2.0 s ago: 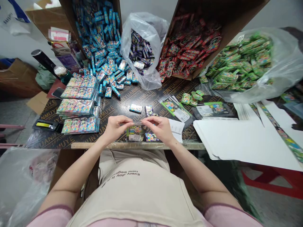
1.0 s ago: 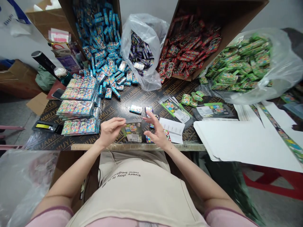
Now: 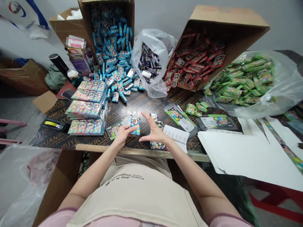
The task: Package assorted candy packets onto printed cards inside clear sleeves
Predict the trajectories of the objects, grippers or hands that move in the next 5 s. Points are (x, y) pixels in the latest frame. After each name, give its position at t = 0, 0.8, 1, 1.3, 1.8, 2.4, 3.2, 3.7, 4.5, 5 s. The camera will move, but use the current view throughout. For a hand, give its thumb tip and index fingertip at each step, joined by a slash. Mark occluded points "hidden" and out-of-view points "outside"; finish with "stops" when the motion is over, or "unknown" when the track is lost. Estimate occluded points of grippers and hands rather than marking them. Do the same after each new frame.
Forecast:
clear sleeve with green printed card: (118, 129) (129, 130) (127, 132) (128, 132) (132, 128) (132, 131) (131, 131) (127, 129) (123, 133) (126, 131)
blue candy packet: (135, 126) (149, 128) (148, 130) (150, 129) (149, 132) (149, 132) (147, 130) hidden hidden hidden
purple candy packet: (160, 125) (160, 125) (160, 125) (160, 125) (160, 125) (160, 125) (160, 125) (161, 127) (144, 131) (145, 130)
left hand: (139, 128)/(138, 131) (131, 137)/(135, 119) (134, 141)/(141, 128) (137, 140)/(144, 129) (137, 136)/(143, 117) (137, 138)/(142, 118) (138, 138)/(140, 116) (136, 135)/(136, 115) (145, 131)/(141, 127) (131, 138)/(132, 117)
right hand: (138, 137)/(139, 114) (150, 133)/(147, 120) (149, 135)/(146, 122) (150, 135)/(149, 122) (149, 139)/(149, 126) (151, 140)/(150, 125) (146, 140)/(146, 122) (157, 133)/(156, 117) (147, 138)/(147, 120) (146, 137)/(146, 123)

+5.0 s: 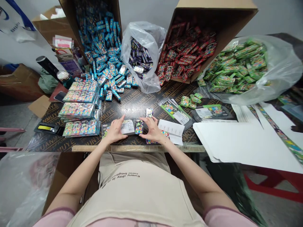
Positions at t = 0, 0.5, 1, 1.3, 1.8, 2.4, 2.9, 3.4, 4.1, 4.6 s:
clear sleeve with green printed card: (120, 129) (122, 129) (126, 126) (127, 123) (107, 130) stops
red candy packet: hidden hidden hidden hidden (165, 76) (143, 108) stops
smartphone in clear case: (60, 96) (60, 96) (60, 96) (60, 96) (60, 96) (60, 96) (55, 95) (51, 94) (129, 106) (129, 113)
left hand: (127, 135)/(125, 115) (127, 136)/(126, 114) (131, 134)/(126, 112) (132, 131)/(129, 110) (134, 131)/(135, 117) (133, 129)/(131, 115) unknown
right hand: (141, 134)/(139, 119) (146, 134)/(143, 116) (141, 130)/(144, 113) (149, 116)/(149, 106) (166, 70)/(173, 71) (154, 87)/(157, 83) (144, 96)/(146, 91) (138, 101)/(138, 99) (139, 113)/(134, 106) (141, 119)/(136, 111)

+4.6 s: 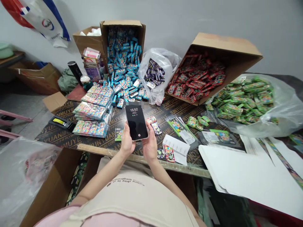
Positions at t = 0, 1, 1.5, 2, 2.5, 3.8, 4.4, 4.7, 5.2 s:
smartphone in clear case: (136, 122) (135, 123) (135, 123) (136, 132) (137, 144) (136, 140) (135, 139) (135, 139) (136, 141)
left hand: (126, 122)/(132, 116) (124, 125)/(129, 119) (122, 124)/(130, 118) (124, 129)/(135, 127) (128, 138)/(138, 137) (123, 134)/(135, 133) (122, 134)/(133, 133) (122, 134)/(133, 132) (125, 137)/(135, 134)
right hand: (152, 130)/(148, 121) (136, 134)/(143, 125) (140, 133)/(144, 124) (144, 126)/(145, 118) (138, 127)/(142, 130) (145, 128)/(142, 133) (138, 135)/(138, 126) (137, 138)/(139, 126) (141, 132)/(141, 130)

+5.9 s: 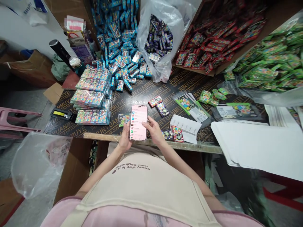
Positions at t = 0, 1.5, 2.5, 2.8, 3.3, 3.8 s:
smartphone in clear case: (138, 122) (127, 109) (125, 137) (133, 138) (113, 118) (125, 131)
left hand: (124, 121)/(136, 117) (127, 127)/(124, 105) (123, 156)/(126, 130) (128, 161)/(134, 133) (110, 146)/(116, 126) (114, 157)/(126, 132)
right hand: (141, 123)/(140, 115) (136, 136)/(134, 130) stops

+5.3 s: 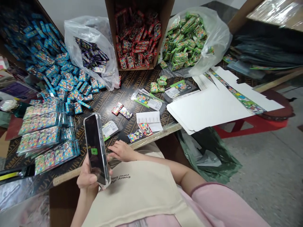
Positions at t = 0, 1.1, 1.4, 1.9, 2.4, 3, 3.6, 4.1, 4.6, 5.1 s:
purple candy packet: (126, 113) (126, 113) (126, 113) (124, 113) (126, 123) (125, 124) (125, 122) stops
smartphone in clear case: (97, 150) (94, 162) (98, 160) (84, 158) (82, 159) (83, 159) (83, 158) (88, 151) (93, 149) (86, 146)
left hand: (91, 182)/(98, 154) (92, 192)/(92, 158) (94, 188)/(95, 154) (85, 181)/(84, 154) (81, 182)/(83, 157) (83, 181)/(84, 155) (83, 180)/(84, 154) (86, 173)/(90, 146) (89, 173)/(94, 144) (84, 167)/(88, 140)
right hand: (108, 156)/(109, 149) (108, 154)/(111, 150) (113, 144)/(111, 141) (127, 118)/(124, 112) (119, 116)/(122, 115) (126, 131)/(115, 117) (119, 128)/(114, 114) (123, 144)/(120, 133) stops

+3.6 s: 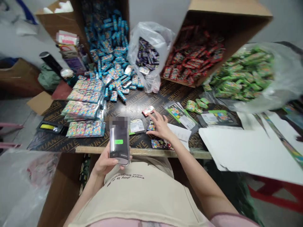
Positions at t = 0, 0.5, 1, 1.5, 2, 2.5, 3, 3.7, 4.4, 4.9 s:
smartphone in clear case: (119, 142) (125, 138) (131, 139) (128, 133) (36, 90) (66, 90) (65, 91) (62, 94) stops
small bunch of blue candy packets: hidden hidden hidden hidden hidden hidden hidden hidden (138, 117) (142, 129)
left hand: (118, 162)/(120, 139) (123, 157)/(127, 134) (126, 158)/(132, 134) (124, 151)/(130, 129) (31, 96)/(47, 89) (67, 91)/(68, 91) (70, 84)/(63, 77) (138, 134)/(134, 120) (136, 114)/(136, 117) (143, 132)/(142, 133)
right hand: (148, 129)/(149, 114) (147, 146)/(150, 135) (147, 146)/(149, 135) (146, 146)/(149, 135) (144, 145)/(146, 136) (147, 142)/(147, 135) (153, 128)/(156, 119) (131, 109)/(133, 97) (143, 119)/(143, 114) (150, 132)/(149, 116)

